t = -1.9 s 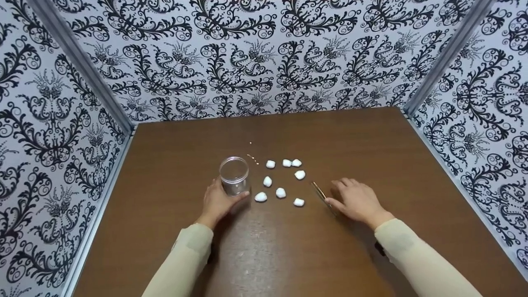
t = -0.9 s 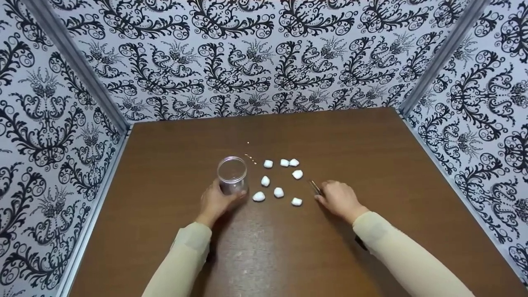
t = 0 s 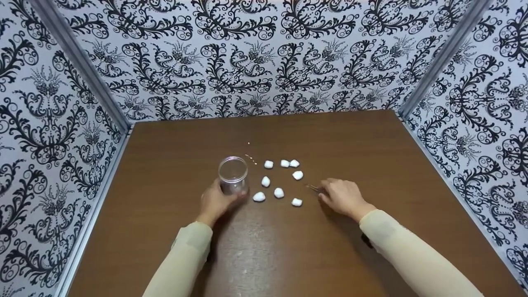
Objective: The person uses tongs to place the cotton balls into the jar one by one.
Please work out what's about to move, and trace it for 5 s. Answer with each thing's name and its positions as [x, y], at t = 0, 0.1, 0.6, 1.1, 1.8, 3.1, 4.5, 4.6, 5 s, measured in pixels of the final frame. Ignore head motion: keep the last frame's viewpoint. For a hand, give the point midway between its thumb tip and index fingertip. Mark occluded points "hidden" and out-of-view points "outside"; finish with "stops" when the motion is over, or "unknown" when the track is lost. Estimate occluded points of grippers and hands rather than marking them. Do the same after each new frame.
metal tongs: [316, 189] [315, 190] [312, 197] [312, 202] [311, 201] [308, 192] [251, 167] stops
white cotton ball: [297, 202] [297, 202] [297, 202] [297, 202] [296, 202] [294, 193] [237, 169] stops
right hand: [323, 195] [322, 196] [320, 203] [319, 208] [319, 207] [318, 197] [261, 169] stops

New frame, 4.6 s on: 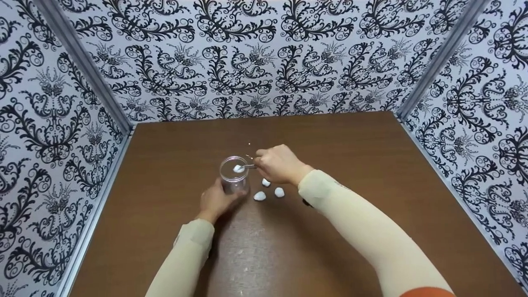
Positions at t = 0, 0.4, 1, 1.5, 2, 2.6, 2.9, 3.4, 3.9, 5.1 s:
metal tongs: [252, 166] [252, 167] [267, 162] [296, 169] [304, 181] [298, 188] [294, 190] stops
right hand: [261, 169] [262, 170] [274, 166] [305, 173] [310, 184] [305, 193] stops

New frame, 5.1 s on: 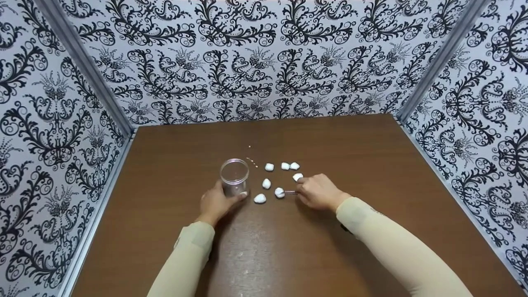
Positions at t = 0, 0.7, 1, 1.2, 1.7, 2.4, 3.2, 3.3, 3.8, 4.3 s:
metal tongs: [293, 192] [295, 187] [294, 183] [293, 177] [278, 164] [252, 165] [257, 167] [262, 165] [283, 185] [279, 193]
white cotton ball: [280, 193] [282, 187] [281, 183] [280, 177] [263, 164] [238, 167] [238, 188] stops
right hand: [302, 196] [304, 191] [304, 186] [302, 181] [288, 168] [263, 168] [265, 169] [269, 168] [292, 188] [286, 197]

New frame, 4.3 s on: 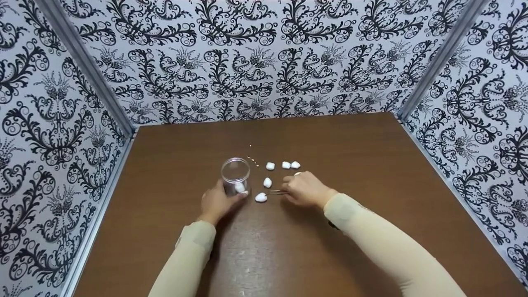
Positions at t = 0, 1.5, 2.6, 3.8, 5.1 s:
metal tongs: [280, 192] [276, 194] [282, 169] [255, 168] [287, 171]
white cotton ball: [261, 197] [262, 197] [268, 171] [244, 176] [246, 184]
right hand: [287, 196] [287, 198] [293, 173] [264, 171] [293, 175]

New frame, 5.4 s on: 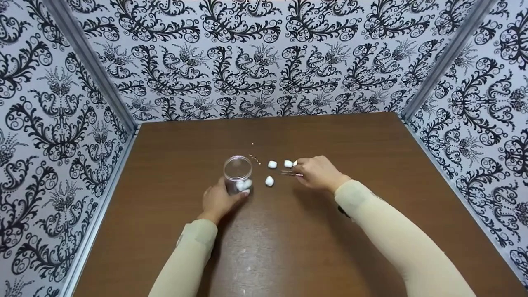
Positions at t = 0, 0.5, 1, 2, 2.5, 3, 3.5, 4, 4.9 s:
metal tongs: [291, 173] [288, 177] [281, 178] [281, 181] [282, 178] [291, 171] [284, 161] [265, 155] [256, 167]
white cotton ball: [269, 181] [269, 181] [269, 181] [269, 181] [271, 179] [279, 172] [271, 161] [251, 155] [243, 170]
right hand: [297, 177] [295, 181] [291, 183] [289, 184] [293, 182] [299, 175] [293, 164] [274, 159] [265, 170]

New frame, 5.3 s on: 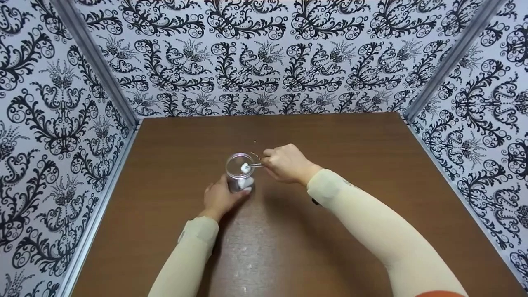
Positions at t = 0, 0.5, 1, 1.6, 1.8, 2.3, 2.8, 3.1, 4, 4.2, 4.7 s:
metal tongs: [258, 165] [262, 163] [299, 163] [317, 172] [317, 172] [315, 174] [315, 174] [316, 172] [296, 161] [285, 157] [263, 159]
white cotton ball: [245, 168] [237, 187] stops
white cotton ball: [302, 174] [302, 174] [302, 174] [302, 174] [302, 174] [303, 174] [303, 174] [303, 172] [281, 160] [270, 156] [247, 161]
right hand: [269, 168] [272, 166] [307, 167] [327, 177] [326, 177] [324, 180] [323, 180] [324, 178] [305, 164] [294, 161] [272, 164]

